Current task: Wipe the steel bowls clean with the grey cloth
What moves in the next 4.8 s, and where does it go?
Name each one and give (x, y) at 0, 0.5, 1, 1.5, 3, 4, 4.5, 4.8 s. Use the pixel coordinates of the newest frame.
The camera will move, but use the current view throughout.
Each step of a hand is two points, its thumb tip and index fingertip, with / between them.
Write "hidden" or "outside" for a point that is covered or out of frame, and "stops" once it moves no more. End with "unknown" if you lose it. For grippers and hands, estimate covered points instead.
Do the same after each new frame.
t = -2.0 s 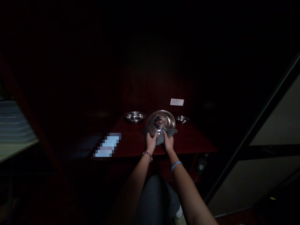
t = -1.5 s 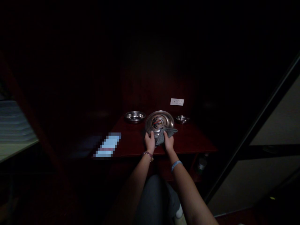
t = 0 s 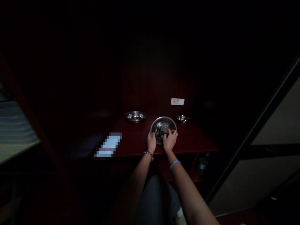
grey cloth: (165, 131) (161, 130) (162, 128) (161, 130) (157, 130) (165, 135) (159, 140) (169, 134)
left hand: (155, 132)/(155, 131) (153, 133)/(154, 132) (151, 131)/(153, 131) (151, 129)/(155, 132) stops
right hand: (167, 134)/(166, 129) (162, 133)/(161, 131) (166, 136)/(164, 127) (159, 135)/(162, 127) (158, 138)/(151, 135) (166, 144)/(164, 135) (163, 144)/(158, 141) (174, 136)/(170, 138)

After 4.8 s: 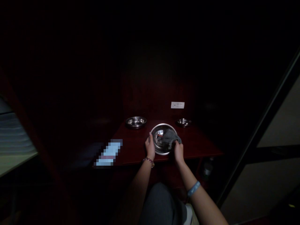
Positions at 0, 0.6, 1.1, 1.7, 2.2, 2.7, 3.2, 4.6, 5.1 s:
grey cloth: (171, 138) (160, 136) (158, 142) (168, 138) (160, 141) (168, 138) (161, 137) (172, 135) (159, 139)
right hand: (176, 140)/(171, 142) (160, 144)/(157, 132) (155, 148)/(154, 143) (171, 138)/(169, 136) (161, 149)/(156, 143) (171, 137)/(170, 136) (164, 145)/(156, 140) (177, 135)/(174, 133) (158, 140)/(155, 135)

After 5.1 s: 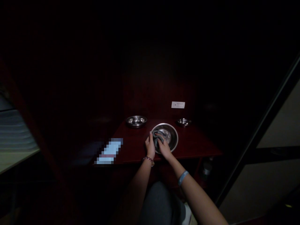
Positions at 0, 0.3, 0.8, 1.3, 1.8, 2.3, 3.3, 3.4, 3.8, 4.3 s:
grey cloth: (159, 138) (160, 146) (169, 133) (159, 143) (170, 136) (162, 136) (161, 134) (161, 134) (167, 134) (162, 144)
right hand: (158, 139)/(155, 135) (161, 144)/(159, 144) (174, 135)/(170, 131) (163, 148)/(156, 142) (175, 135)/(172, 132) (166, 147)/(156, 139) (165, 144)/(157, 138) (164, 142)/(156, 137) (168, 142)/(164, 138) (163, 153)/(163, 150)

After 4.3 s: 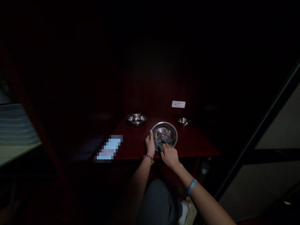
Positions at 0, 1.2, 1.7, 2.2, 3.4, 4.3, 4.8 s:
grey cloth: (162, 142) (165, 131) (157, 137) hidden (158, 140) (166, 136) (163, 141)
right hand: (163, 151)/(162, 148) (167, 131)/(163, 130) (157, 140)/(154, 134) unknown

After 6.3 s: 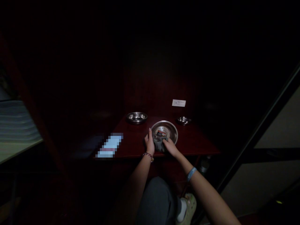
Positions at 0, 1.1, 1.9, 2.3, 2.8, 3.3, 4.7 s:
large steel bowl: (165, 134) (164, 135) (164, 135) (163, 134) (160, 132) (161, 129) (157, 132)
grey cloth: (160, 144) (161, 140) (170, 139) (165, 142) (160, 138) (161, 137) (176, 140)
left hand: (150, 130)/(155, 131) (150, 130)/(155, 132) (151, 129)/(155, 132) (150, 129)/(155, 130) (145, 130)/(152, 130) (146, 130)/(155, 128) (144, 134)/(147, 133)
right hand: (163, 140)/(159, 141) (161, 148)/(156, 142) (167, 147)/(166, 140) (160, 149)/(162, 143) (155, 149)/(154, 141) (163, 146)/(156, 140) (183, 129)/(180, 134)

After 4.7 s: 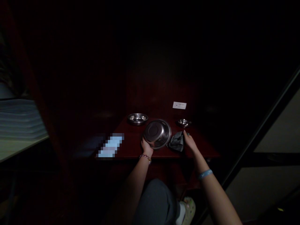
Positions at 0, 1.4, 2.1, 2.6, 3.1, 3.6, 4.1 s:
large steel bowl: (157, 134) (157, 134) (158, 135) (161, 135) (164, 134) (160, 133) (159, 136)
grey cloth: (177, 142) (172, 136) (171, 140) (173, 142) (175, 141) (169, 140) (170, 140)
left hand: (145, 136)/(148, 134) (144, 136)/(147, 134) (145, 135)/(149, 134) (148, 133)/(152, 134) (150, 132)/(153, 132) (150, 133)/(152, 131) (147, 133)/(150, 132)
right hand: (184, 131)/(181, 137) (177, 140)/(173, 136) (173, 132)/(168, 132) (176, 134)/(169, 134) (178, 135)/(172, 135) (173, 135)/(167, 133) (172, 134)/(167, 134)

